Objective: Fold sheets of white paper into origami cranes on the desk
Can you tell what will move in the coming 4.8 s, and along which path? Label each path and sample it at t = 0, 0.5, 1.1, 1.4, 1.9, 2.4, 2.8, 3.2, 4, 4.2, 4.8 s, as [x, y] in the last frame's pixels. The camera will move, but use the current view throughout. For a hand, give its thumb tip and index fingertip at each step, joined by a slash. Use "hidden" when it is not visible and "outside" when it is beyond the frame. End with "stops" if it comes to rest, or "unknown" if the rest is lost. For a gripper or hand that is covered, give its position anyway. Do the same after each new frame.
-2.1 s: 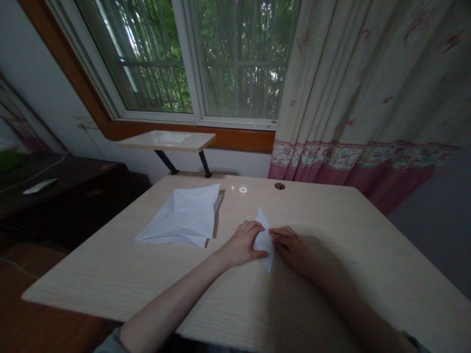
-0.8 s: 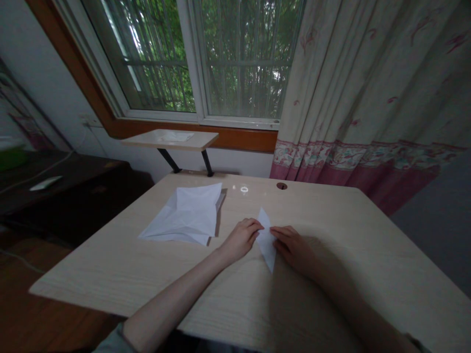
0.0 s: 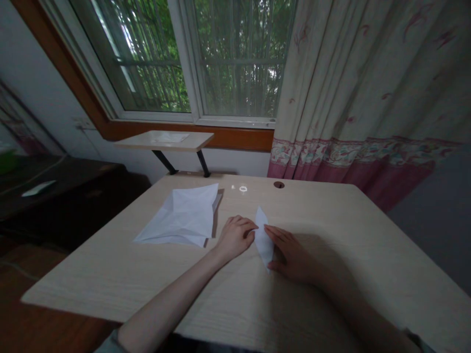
left hand: [253, 233]/[259, 229] [253, 242]/[263, 231] [256, 245]/[264, 232] [256, 241]/[264, 232] [256, 231]/[261, 225] [254, 230]/[258, 228] [255, 234]/[261, 233] [265, 245]/[261, 237] [260, 247]/[263, 233] [255, 238]/[262, 232] [259, 242]/[266, 236]
right hand: [268, 268]/[265, 231] [269, 277]/[265, 229] [274, 256]/[269, 230] [275, 249]/[270, 230] [279, 235]/[269, 226] [281, 235]/[273, 216] [281, 238]/[267, 227] [279, 240]/[266, 232] [279, 240]/[268, 232] stops

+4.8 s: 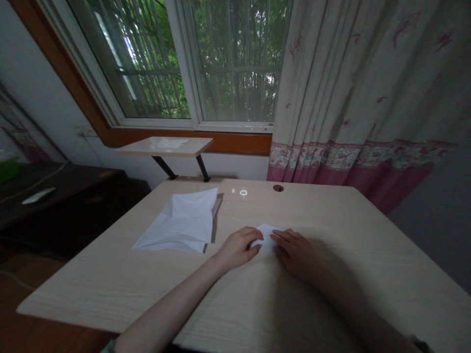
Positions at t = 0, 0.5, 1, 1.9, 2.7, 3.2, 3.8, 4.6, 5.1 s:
folded white origami paper: [266, 238] [266, 239] [267, 238] [268, 240] [268, 243] [268, 242] [268, 248] stops
left hand: [259, 247]/[266, 241] [265, 251]/[265, 246] [263, 248]/[264, 248] [263, 245]/[265, 243] [258, 243]/[268, 247] [263, 248]/[265, 245] [258, 244]/[264, 242] [257, 245]/[268, 241] [269, 272]/[269, 244]
right hand: [280, 248]/[271, 237] [278, 251]/[269, 241] [276, 247]/[271, 249] [279, 244]/[274, 247] [286, 247]/[273, 244] [284, 247]/[270, 236] [281, 246]/[270, 242] [285, 247]/[274, 241] [282, 247]/[275, 245]

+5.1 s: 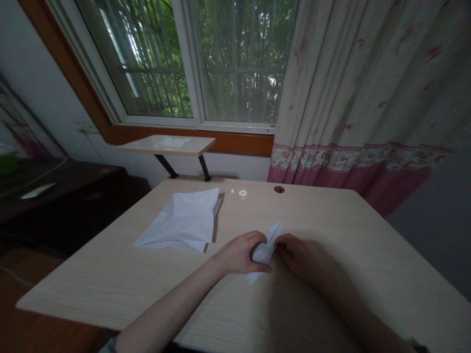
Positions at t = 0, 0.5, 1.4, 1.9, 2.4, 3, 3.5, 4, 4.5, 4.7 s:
left hand: [269, 273]/[269, 245] [257, 256]/[270, 245] [260, 251]/[270, 242] [263, 249]/[269, 246] [265, 251]/[271, 244] [265, 245]/[269, 246] [263, 241]/[269, 243] [263, 245]/[265, 241] [263, 246]/[257, 240] [263, 245]/[259, 240]

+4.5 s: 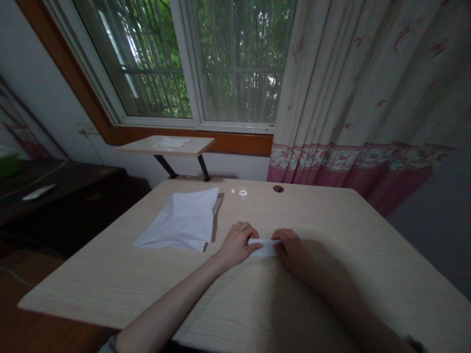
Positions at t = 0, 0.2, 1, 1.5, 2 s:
left hand: [262, 246]/[257, 240] [263, 244]/[258, 240] [263, 246]/[265, 242] [265, 251]/[266, 248] [265, 251]/[268, 241]
right hand: [280, 244]/[274, 242] [280, 245]/[275, 243] [282, 246]/[277, 249] [279, 252]/[273, 252] [277, 250]/[270, 250]

